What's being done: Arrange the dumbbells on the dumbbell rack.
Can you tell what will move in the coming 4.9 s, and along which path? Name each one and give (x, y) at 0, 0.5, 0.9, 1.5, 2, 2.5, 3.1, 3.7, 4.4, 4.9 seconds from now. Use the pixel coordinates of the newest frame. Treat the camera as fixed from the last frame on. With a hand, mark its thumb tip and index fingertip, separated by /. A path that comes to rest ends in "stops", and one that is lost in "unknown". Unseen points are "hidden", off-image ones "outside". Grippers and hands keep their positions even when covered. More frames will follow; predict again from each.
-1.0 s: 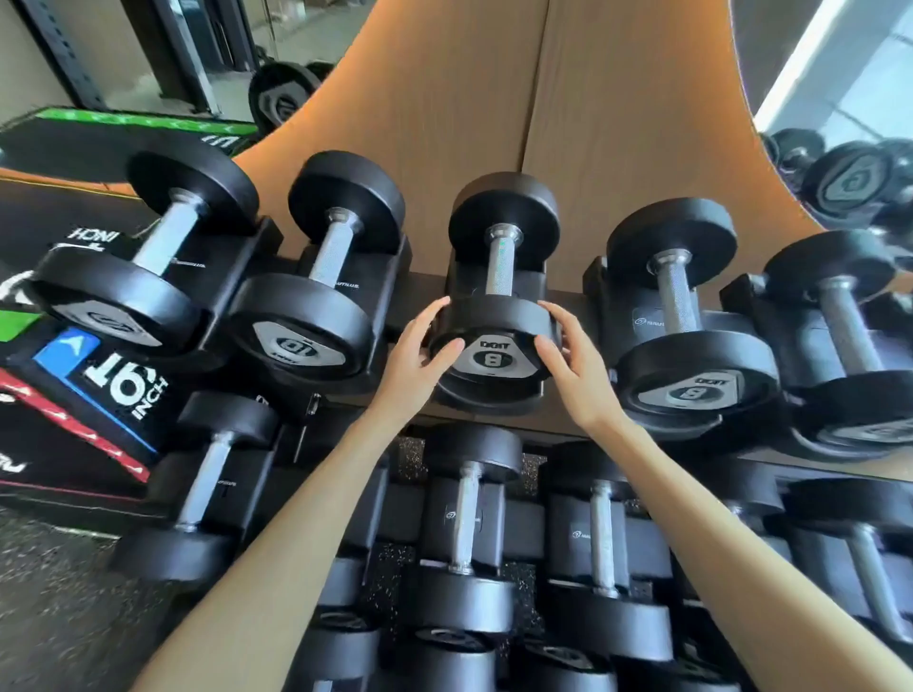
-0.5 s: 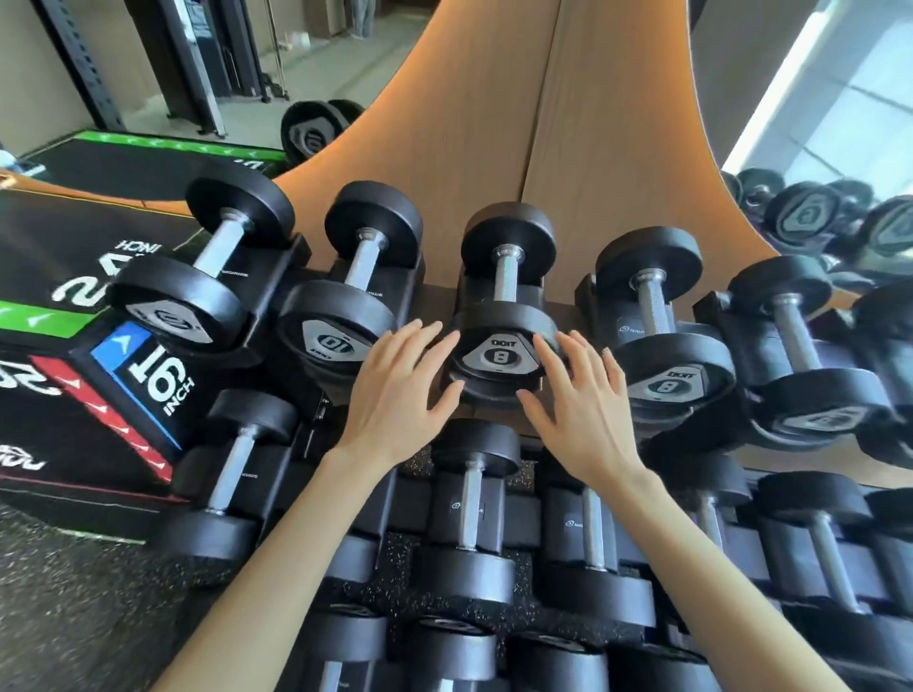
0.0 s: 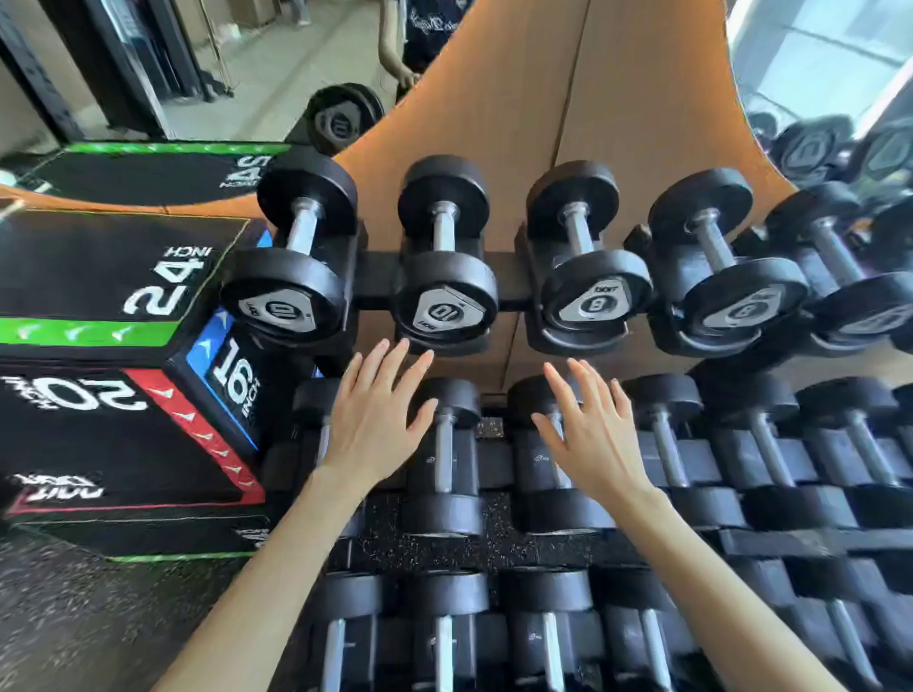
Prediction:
left hand: (428, 397)/(421, 359) (373, 368)/(373, 328) (396, 303)/(391, 273) (403, 285)/(403, 274) (464, 275)/(434, 256) (408, 291)/(406, 261) (423, 269)/(425, 251) (427, 282)/(426, 250) (412, 276)/(415, 257) (329, 331)/(332, 292)
right hand: (540, 413)/(553, 376) (488, 368)/(505, 321) (457, 293)/(466, 256) (419, 283)/(431, 256) (492, 266)/(488, 262) (433, 284)/(439, 250) (459, 266)/(465, 250) (474, 280)/(476, 257) (430, 276)/(438, 254) (463, 316)/(471, 268)

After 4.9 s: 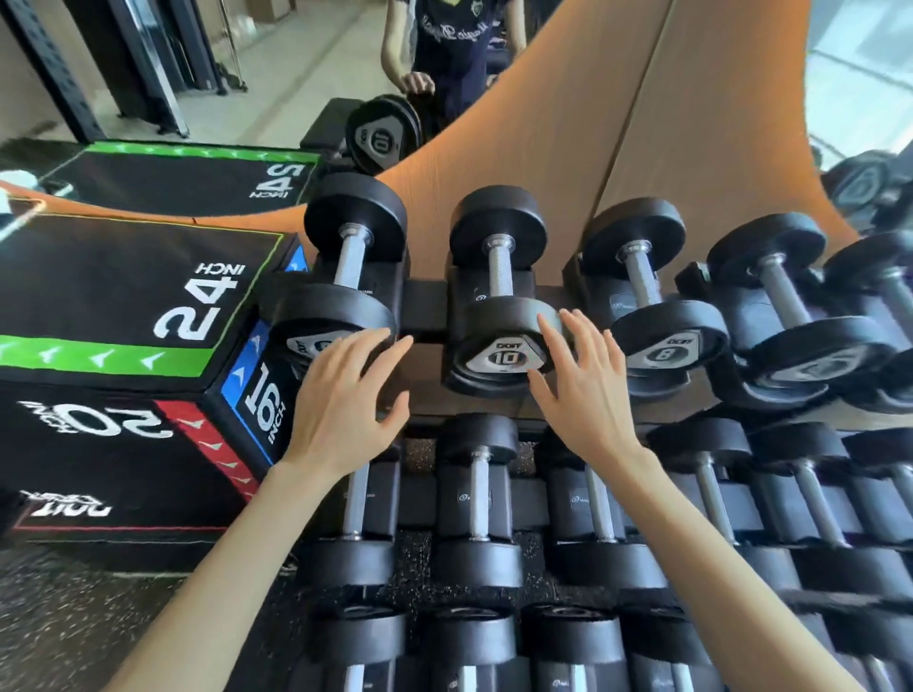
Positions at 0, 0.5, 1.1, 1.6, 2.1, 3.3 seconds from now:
left hand: (398, 387)/(399, 341) (219, 513)/(240, 444) (212, 433)/(226, 378) (281, 345)/(280, 304) (290, 319)/(294, 291) (293, 329)/(292, 289)
right hand: (537, 370)/(550, 320) (390, 532)/(423, 475) (342, 427)/(364, 372) (309, 332)/(333, 281) (284, 323)/(316, 289) (284, 320)/(329, 292)

